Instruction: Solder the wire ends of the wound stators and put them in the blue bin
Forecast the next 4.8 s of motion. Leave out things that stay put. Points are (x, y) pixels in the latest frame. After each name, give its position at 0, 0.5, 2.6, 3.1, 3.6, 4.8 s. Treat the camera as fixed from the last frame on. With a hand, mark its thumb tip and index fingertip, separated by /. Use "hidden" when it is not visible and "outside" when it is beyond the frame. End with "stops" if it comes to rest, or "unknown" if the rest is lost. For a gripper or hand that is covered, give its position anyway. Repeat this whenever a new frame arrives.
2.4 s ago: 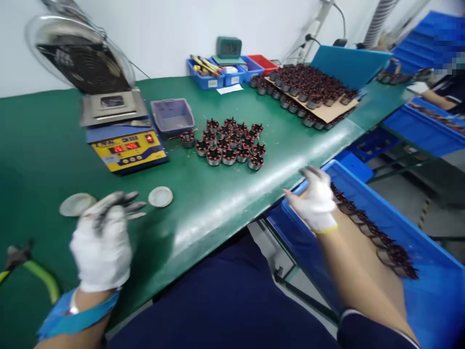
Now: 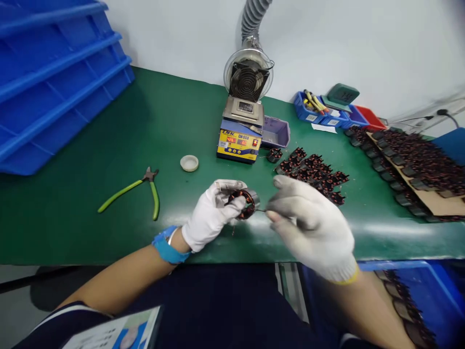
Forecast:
copper-wound stator: (243, 204) (264, 218) (255, 183) (261, 138) (269, 86) (354, 235)
left hand: (247, 200)/(240, 191) (254, 230)/(250, 221) (227, 176)/(224, 178) (231, 179)/(228, 175) (232, 176)/(229, 174) unknown
right hand: (278, 211)/(276, 218) (254, 226)/(259, 200) (244, 183)/(251, 185) unknown

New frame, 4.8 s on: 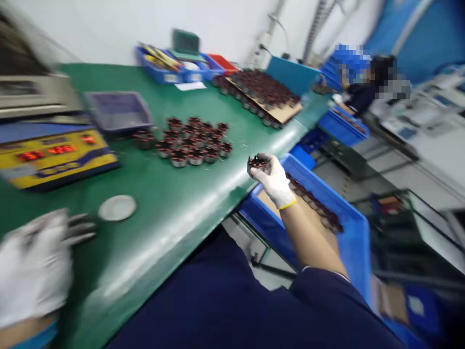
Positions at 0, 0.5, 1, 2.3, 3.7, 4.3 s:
copper-wound stator: (259, 166) (324, 217) hidden hidden hidden hidden
copper-wound stator: (210, 154) (210, 154) (210, 154) (158, 230) (169, 233) (180, 221)
right hand: (251, 169)/(258, 157) (315, 215)/(322, 217) (259, 181)/(266, 168) (131, 280)/(126, 239) (85, 262)/(89, 264) (140, 258)/(100, 248)

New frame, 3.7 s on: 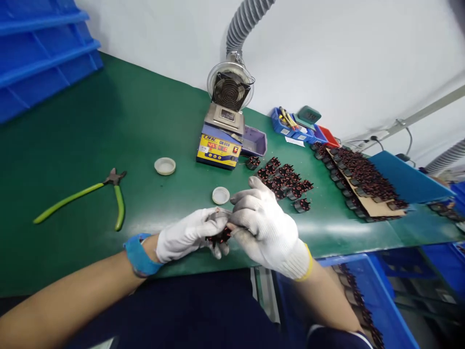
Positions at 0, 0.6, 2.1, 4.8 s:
copper-wound stator: (220, 233) (229, 229) (253, 192) (330, 267)
left hand: (230, 221)/(232, 227) (226, 212)/(224, 238) (199, 180)/(198, 182) unknown
right hand: (231, 224)/(230, 226) (219, 240)/(214, 215) (242, 200)/(245, 177) (330, 267)/(341, 271)

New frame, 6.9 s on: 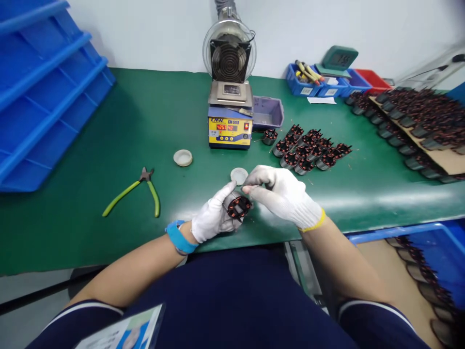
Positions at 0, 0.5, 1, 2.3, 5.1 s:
copper-wound stator: (238, 206) (248, 210) (245, 204) (262, 181) (327, 125)
left hand: (237, 181)/(243, 204) (238, 187)/(253, 202) (252, 214)/(237, 187) (212, 162)/(215, 173) (220, 163)/(220, 169)
right hand: (247, 187)/(247, 190) (244, 200)/(243, 202) unknown

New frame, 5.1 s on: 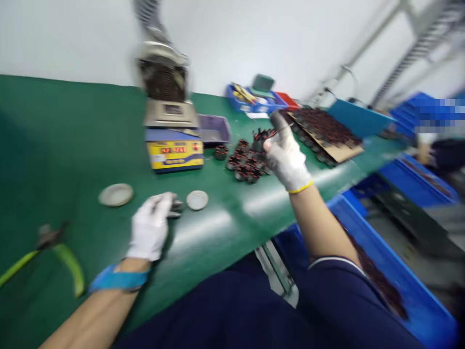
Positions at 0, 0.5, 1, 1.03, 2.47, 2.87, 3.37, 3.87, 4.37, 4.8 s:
copper-wound stator: (264, 142) (349, 252) hidden hidden hidden hidden hidden hidden hidden hidden
copper-wound stator: hidden hidden hidden hidden (202, 222) (195, 233) (188, 234) (192, 232) (212, 237) (229, 211)
right hand: (261, 144)/(266, 122) (339, 248)/(345, 251) (322, 209)/(340, 201) (312, 203)/(327, 192) (221, 216)/(217, 221) (202, 233)/(208, 233) (227, 222)/(231, 228) (192, 249)/(187, 222) (209, 247)/(207, 223) (224, 222)/(221, 200)

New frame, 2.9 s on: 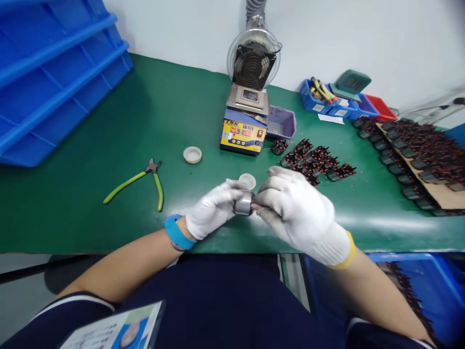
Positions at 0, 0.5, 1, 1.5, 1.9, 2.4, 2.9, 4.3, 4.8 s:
copper-wound stator: (244, 203) (238, 201) (239, 203) (252, 216) (274, 201) (271, 184) (266, 180) hidden (271, 61)
left hand: (240, 186)/(233, 192) (253, 207)/(245, 185) (252, 205)/(250, 182) (245, 209)/(239, 178) (217, 173)/(213, 187) (222, 163)/(223, 171) (227, 167)/(226, 171) (234, 168)/(233, 173) (234, 168)/(233, 173)
right hand: (253, 204)/(257, 208) (284, 205)/(286, 212) (232, 218)/(238, 191) (246, 224)/(252, 202) (265, 209)/(270, 188) (266, 194)/(267, 174) (264, 189)/(264, 169) unknown

